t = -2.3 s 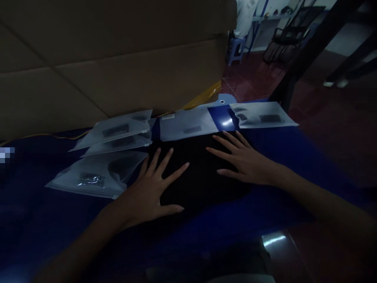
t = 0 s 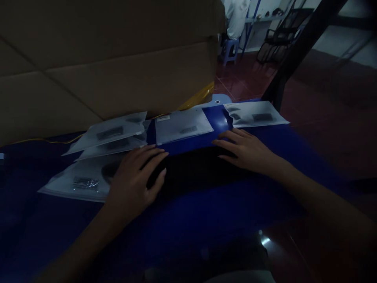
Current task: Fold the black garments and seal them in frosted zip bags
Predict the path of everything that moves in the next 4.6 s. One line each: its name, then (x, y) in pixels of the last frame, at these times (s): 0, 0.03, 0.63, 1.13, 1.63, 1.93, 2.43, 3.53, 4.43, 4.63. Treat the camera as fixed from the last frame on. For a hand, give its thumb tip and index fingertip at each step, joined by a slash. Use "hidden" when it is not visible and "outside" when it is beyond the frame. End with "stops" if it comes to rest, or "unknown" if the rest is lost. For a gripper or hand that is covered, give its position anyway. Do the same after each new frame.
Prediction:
black garment: (194, 170) (194, 169) (196, 168) (196, 162) (198, 159) (204, 161) (200, 167) (191, 173) (194, 167) (197, 165)
left hand: (165, 170)/(169, 153) (167, 174)/(173, 154) (174, 185)/(187, 164) (168, 177)/(179, 157) (172, 179)/(183, 160) (178, 184)/(191, 165) (190, 194)/(181, 150) (186, 193)/(189, 159) (183, 200)/(195, 171) (182, 200)/(193, 175)
right hand: (221, 153)/(213, 142) (222, 151)/(214, 142) (210, 168)/(198, 150) (221, 152)/(210, 139) (230, 143)/(231, 141) (232, 141)/(224, 133) (217, 149)/(203, 132) (200, 178)/(189, 154) (207, 163)/(202, 138) (207, 160)/(215, 133)

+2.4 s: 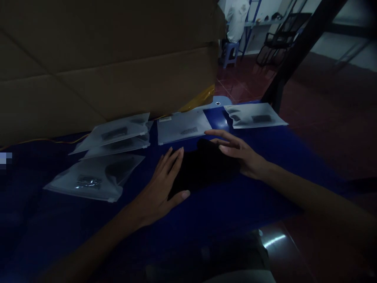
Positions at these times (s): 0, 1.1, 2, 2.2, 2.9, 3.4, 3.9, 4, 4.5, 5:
black garment: (201, 167) (192, 173) (195, 167) (198, 165) (198, 163) (188, 176) (187, 177) (188, 175) (188, 166) (187, 186)
left hand: (191, 192)/(183, 150) (188, 192)/(190, 158) (185, 199)/(196, 171) (184, 199)/(194, 174) (185, 197)/(196, 174) (184, 187)/(189, 161) (185, 190)/(190, 158) (188, 191)/(189, 156) (183, 180)/(182, 149) (176, 169)/(174, 145)
right hand: (217, 149)/(204, 133) (201, 177)/(190, 154) (208, 163)/(203, 139) (208, 160)/(215, 134) (210, 156)/(215, 148) (203, 203)/(191, 177) (200, 207)/(191, 185) (199, 197)/(196, 178) (205, 176)/(193, 164) (206, 187)/(196, 186)

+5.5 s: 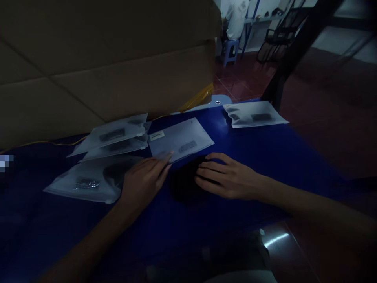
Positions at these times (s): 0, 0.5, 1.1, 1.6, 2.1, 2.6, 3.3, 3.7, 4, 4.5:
black garment: (187, 182) (184, 189) (186, 191) (195, 184) (192, 183) (198, 173) (194, 168) hidden hidden hidden
frosted zip bag: (180, 141) (180, 145) (189, 146) (191, 152) (190, 150) (193, 157) (199, 158) (205, 161) (205, 161) (196, 154)
left hand: (170, 166)/(173, 154) (162, 168)/(173, 163) (175, 173)/(181, 167) (177, 178)/(183, 176) (175, 176)/(181, 174) (183, 182)/(188, 184) (177, 183)/(187, 179) (182, 196)/(198, 189) (177, 192)/(195, 188) (171, 176)/(180, 173)
right hand: (204, 181)/(195, 181) (201, 190)/(195, 190) (202, 182)/(189, 178) (216, 163)/(197, 156) (210, 169)/(190, 164) (214, 164)/(203, 156) (204, 176)/(197, 170) (199, 213)/(193, 205) (200, 200)/(200, 197) (208, 166)/(209, 170)

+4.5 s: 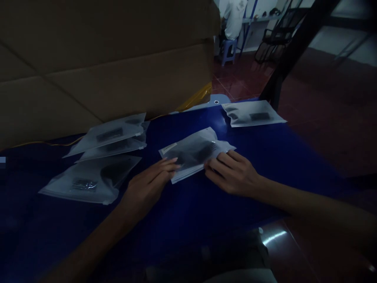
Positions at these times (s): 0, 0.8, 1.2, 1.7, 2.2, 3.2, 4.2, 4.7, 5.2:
frosted zip bag: (195, 154) (182, 166) (186, 168) (186, 168) (184, 171) (95, 157) (100, 162) stops
frosted zip bag: (253, 114) (253, 114) (253, 114) (253, 114) (253, 114) (253, 114) (251, 116) (212, 147) (208, 153)
left hand: (170, 176)/(179, 173) (160, 182)/(161, 183) (170, 195)/(186, 161) (192, 216)/(189, 165) (189, 193)/(181, 161) (118, 163)/(122, 134) (188, 210)/(201, 183) (194, 213)/(201, 174) (191, 198)/(198, 170)
right hand: (207, 166)/(208, 170) (218, 174)/(216, 172) (200, 190)/(187, 158) (203, 187)/(188, 164) (202, 178)/(189, 174) (200, 175)/(189, 155) (224, 130)/(229, 111) (195, 179)/(192, 150) (201, 175)/(188, 155)

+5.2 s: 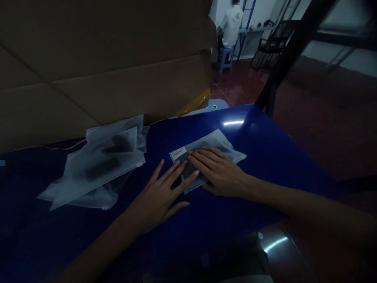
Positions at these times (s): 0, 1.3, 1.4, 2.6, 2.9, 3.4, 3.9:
frosted zip bag: (206, 157) (189, 156) (189, 157) (184, 160) (186, 157) (191, 150) (187, 149)
left hand: (190, 202)/(197, 174) (181, 182)/(184, 157) (182, 183)/(183, 157) (180, 183)/(187, 181) (174, 179)/(180, 176) (164, 173)/(165, 172) (170, 171)/(176, 161)
right hand: (200, 179)/(187, 159) (208, 170)/(203, 168) (206, 173)/(203, 174) (206, 188)/(214, 192) (216, 171)/(221, 173) (224, 155)/(227, 159) (209, 167)/(211, 162)

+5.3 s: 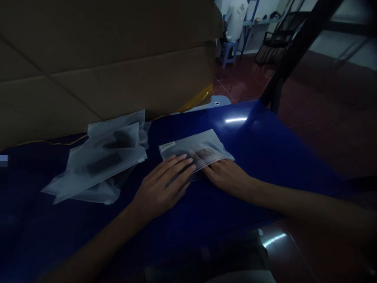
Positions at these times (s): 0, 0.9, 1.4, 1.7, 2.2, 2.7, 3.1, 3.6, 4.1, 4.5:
frosted zip bag: (196, 153) (198, 156) (198, 137) (200, 142) (189, 133) (187, 128) stops
black garment: (196, 163) (191, 185) (193, 166) (195, 175) (194, 167) (192, 167) (197, 170) (208, 166) (203, 167) (200, 170)
left hand: (186, 179)/(195, 167) (187, 201)/(191, 157) (185, 188)/(182, 154) (188, 191)/(180, 157) (174, 165)/(172, 149) (174, 173)/(175, 142) (190, 182)/(180, 145) (187, 193)/(202, 179) (179, 189)/(189, 185) (183, 188)/(175, 187)
right hand: (207, 167)/(191, 158) (205, 211)/(196, 206) (203, 172)/(192, 170) (201, 198)/(198, 197) (203, 178)/(195, 175) (206, 172)/(197, 167) (205, 163)/(202, 167) (219, 136)/(218, 142) (200, 187)/(204, 168) (216, 154)/(218, 152)

